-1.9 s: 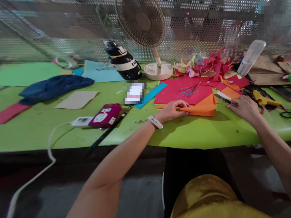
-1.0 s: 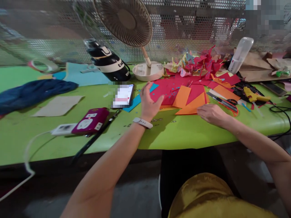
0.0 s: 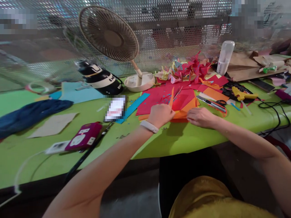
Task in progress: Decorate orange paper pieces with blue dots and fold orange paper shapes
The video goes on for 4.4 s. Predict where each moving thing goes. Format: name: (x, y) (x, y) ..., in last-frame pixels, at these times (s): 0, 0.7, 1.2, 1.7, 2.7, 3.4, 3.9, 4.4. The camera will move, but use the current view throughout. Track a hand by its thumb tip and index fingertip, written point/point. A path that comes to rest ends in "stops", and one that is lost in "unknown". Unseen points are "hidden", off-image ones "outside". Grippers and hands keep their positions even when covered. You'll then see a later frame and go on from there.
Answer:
orange paper triangle: (187, 109) (185, 111) (181, 106) (173, 112) (178, 96) (179, 109) (181, 111) (180, 113)
orange rectangular paper strip: (171, 99) (213, 84) (212, 92) stops
left hand: (172, 111)/(170, 116) (199, 86)/(204, 87) (175, 89)/(171, 95) (174, 105)/(174, 107) (167, 102)/(169, 102) (172, 111)/(169, 115) (179, 119)/(178, 120) (170, 120)/(167, 122)
right hand: (187, 119)/(188, 120) (186, 121)/(185, 122) (187, 110)/(184, 111) (189, 114)/(182, 115) (193, 99)/(195, 97) (189, 111)/(187, 113) (188, 117)/(189, 117) (188, 116)/(190, 117)

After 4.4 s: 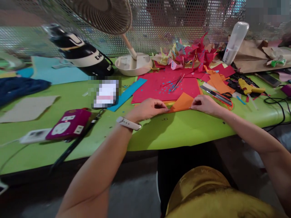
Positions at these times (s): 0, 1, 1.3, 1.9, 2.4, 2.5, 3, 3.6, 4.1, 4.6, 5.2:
left hand: (171, 110)/(167, 113) (197, 127)/(190, 105) (198, 127)/(189, 106) (197, 128)/(188, 107) (196, 128)/(188, 108) (196, 128)/(188, 109) (195, 126)/(187, 108) (197, 127)/(187, 107) (197, 127)/(190, 108) (198, 127)/(190, 108) (183, 107)/(181, 109)
right hand: (190, 108)/(192, 108) (190, 107)/(192, 109) (189, 108)/(192, 109) (199, 106)/(201, 108) (196, 107)/(194, 101) (188, 120)/(186, 107) (188, 122)/(186, 108) (200, 119)/(199, 104) (192, 114)/(191, 105) (191, 107)/(194, 107) (191, 107)/(194, 108)

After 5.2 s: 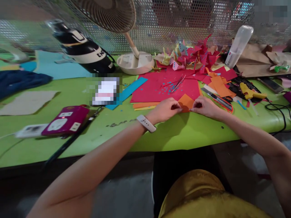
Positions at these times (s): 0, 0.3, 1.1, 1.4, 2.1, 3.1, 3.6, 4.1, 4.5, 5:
left hand: (182, 109)/(180, 111) (174, 110)/(171, 112) (201, 127)/(194, 107) (200, 128)/(190, 107) (188, 129)/(178, 107) unknown
right hand: (190, 110)/(193, 110) (191, 110)/(193, 110) (192, 109)/(193, 109) (192, 109)/(193, 110) (191, 109)/(194, 110) (183, 117)/(184, 105) (180, 124)/(184, 109) (197, 122)/(198, 108) stops

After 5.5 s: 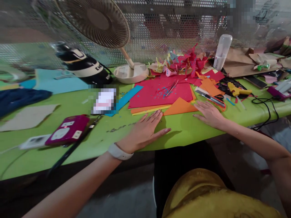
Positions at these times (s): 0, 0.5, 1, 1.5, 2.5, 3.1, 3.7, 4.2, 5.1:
left hand: (168, 130)/(163, 113) (171, 116)/(173, 113) (174, 112)/(176, 112) (172, 112)/(176, 112) (186, 119)/(185, 108) (189, 124)/(185, 108) (189, 124)/(184, 108) (190, 124)/(185, 109) (190, 124)/(187, 110)
right hand: (193, 115)/(192, 107) (189, 111)/(191, 112) (191, 111)/(190, 112) (189, 110)/(188, 112) (188, 108)/(189, 109) (199, 106)/(198, 108) (186, 120)/(186, 111) (189, 120)/(187, 112) (195, 112)/(191, 104)

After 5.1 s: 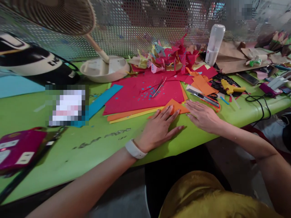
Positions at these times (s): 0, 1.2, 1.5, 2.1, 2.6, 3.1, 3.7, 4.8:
left hand: (183, 128)/(179, 111) (159, 123)/(166, 110) (158, 122)/(167, 114) (162, 115)/(164, 116) (160, 115)/(172, 111) (162, 116)/(172, 111) (158, 118)/(173, 115) (154, 116)/(159, 112)
right hand: (188, 114)/(184, 105) (180, 123)/(178, 110) stops

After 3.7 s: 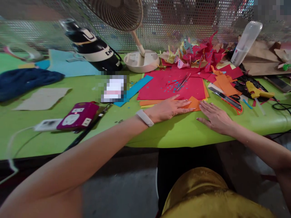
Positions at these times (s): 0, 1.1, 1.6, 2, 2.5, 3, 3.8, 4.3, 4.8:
orange paper triangle: (193, 104) (190, 105) (195, 105) (191, 103) (195, 105) (196, 105) (194, 105) (191, 105) (194, 79)
left hand: (178, 111)/(192, 110) (177, 108)/(180, 105) (190, 109)/(188, 109) (189, 110)/(187, 110) (188, 110)/(186, 110) (190, 110)/(187, 110) (195, 113)/(181, 117) (171, 109)/(156, 115) (187, 83)/(181, 94)
right hand: (198, 119)/(197, 106) (197, 119)/(197, 106) (203, 113)/(202, 105) (191, 110)/(196, 113) (199, 114)/(207, 113) (207, 111)/(216, 109) (199, 113)/(211, 112) (201, 111)/(205, 108) (197, 93)/(201, 95)

